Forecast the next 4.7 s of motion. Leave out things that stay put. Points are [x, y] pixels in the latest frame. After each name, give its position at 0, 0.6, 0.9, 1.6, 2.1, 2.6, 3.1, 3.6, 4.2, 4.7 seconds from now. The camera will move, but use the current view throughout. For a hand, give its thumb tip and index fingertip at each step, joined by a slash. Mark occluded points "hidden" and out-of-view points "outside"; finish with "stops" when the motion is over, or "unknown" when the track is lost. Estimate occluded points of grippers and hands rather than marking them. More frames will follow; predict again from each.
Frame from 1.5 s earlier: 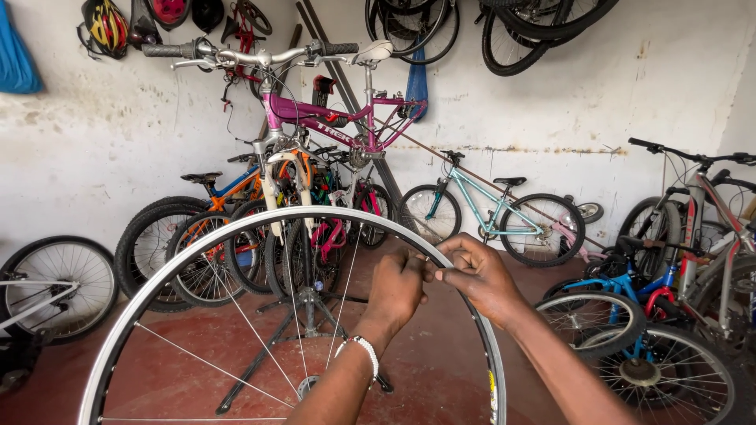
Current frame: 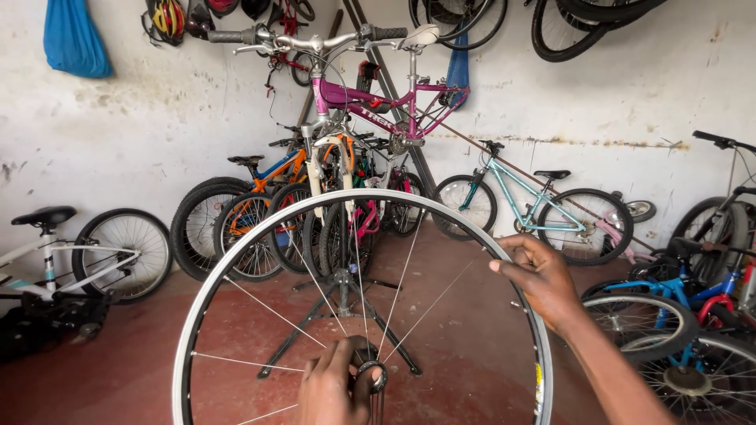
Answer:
silver-rimmed bicycle wheel: [364, 348] [366, 356] [368, 357] [369, 362] [366, 364] [364, 356] [349, 332] stops
thin metal spoke: hidden hidden hidden hidden hidden [449, 327] [431, 360] [419, 381] [412, 365] [426, 357]
left hand: [379, 365]/[366, 347] [366, 377]/[380, 373] [372, 372]/[378, 368] [374, 372]/[383, 370] [372, 373]/[379, 372] [394, 369]/[374, 375] [388, 376]/[381, 372] [387, 375]/[381, 372] [391, 372]/[383, 366] [387, 367]/[385, 363]
right hand: [493, 265]/[498, 250] [493, 318]/[481, 321] [387, 382]/[381, 390] [386, 387]/[385, 388] [386, 378]/[390, 380] [400, 363]/[397, 366] [437, 343]/[435, 345] [457, 368]/[453, 381] [444, 336]/[438, 357] [441, 348]/[435, 363]

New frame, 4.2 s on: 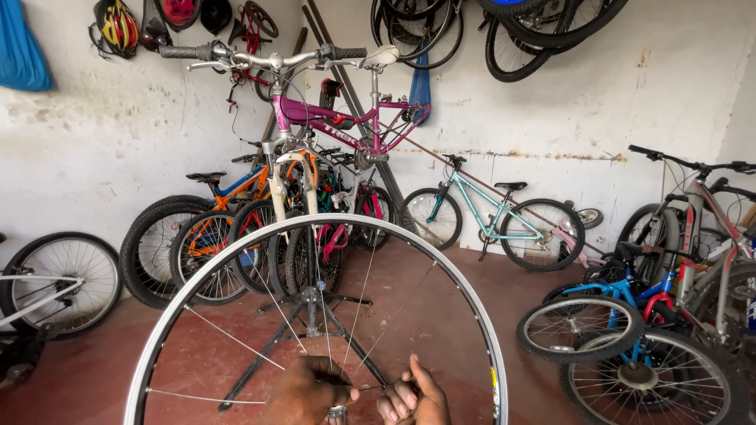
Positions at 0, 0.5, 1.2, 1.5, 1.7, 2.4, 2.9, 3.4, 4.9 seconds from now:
thin metal spoke: [380, 386] [396, 375] [411, 371] [415, 366] [415, 360] [424, 344] [420, 342] [425, 342] [426, 345]
left hand: [360, 395]/[351, 389] [355, 390]/[353, 387] [355, 382]/[354, 382] [357, 378]/[354, 381] [357, 378]/[355, 382] [361, 376]/[355, 380] stops
right hand: [413, 353]/[407, 376] [412, 364]/[406, 380] [432, 401]/[419, 389] [427, 393]/[413, 381] [441, 382]/[416, 380] [436, 336]/[420, 338] [455, 344]/[437, 340] [524, 331]/[507, 337] [494, 319]/[485, 316]

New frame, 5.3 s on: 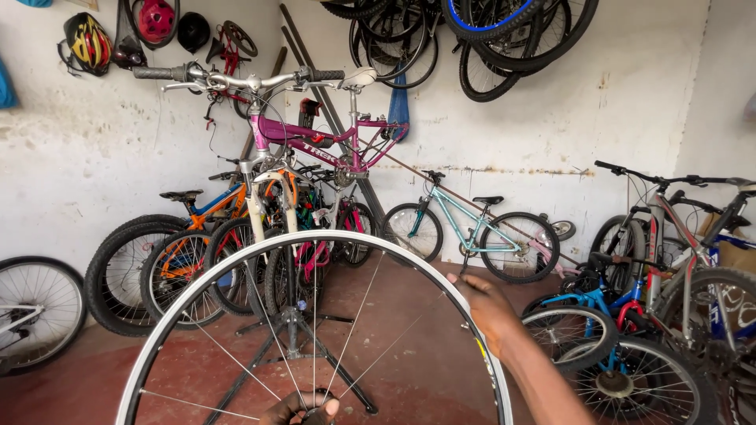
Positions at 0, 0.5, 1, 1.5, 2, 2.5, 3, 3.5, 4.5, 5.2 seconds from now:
silver-rimmed bicycle wheel: [314, 372] [307, 367] [303, 368] [309, 362] [321, 361] [326, 343] [291, 338] [297, 336] [306, 328] [305, 333]
thin metal spoke: [392, 345] [390, 346] [392, 345] [396, 331] [351, 313] [337, 284] [304, 282] [311, 282] stops
right hand: [449, 275]/[451, 276] [452, 282]/[444, 279] [452, 283]/[443, 281] [440, 266]/[431, 272] [378, 244]/[404, 263] [402, 195]/[391, 205] [364, 206]/[361, 207] [360, 210]/[357, 210] [338, 223]/[331, 220] [342, 224]/[332, 223]

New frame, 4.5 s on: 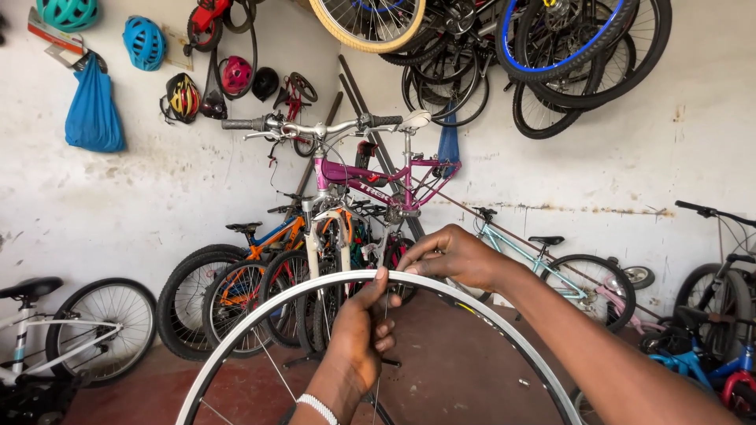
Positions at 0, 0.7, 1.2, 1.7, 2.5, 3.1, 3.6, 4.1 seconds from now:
left hand: [385, 269]/[394, 271] [386, 269]/[398, 275] [389, 271]/[397, 284] [387, 272]/[391, 288] [387, 272]/[389, 293] [388, 271]/[388, 294] [388, 272]/[389, 293] [388, 273]/[393, 289]

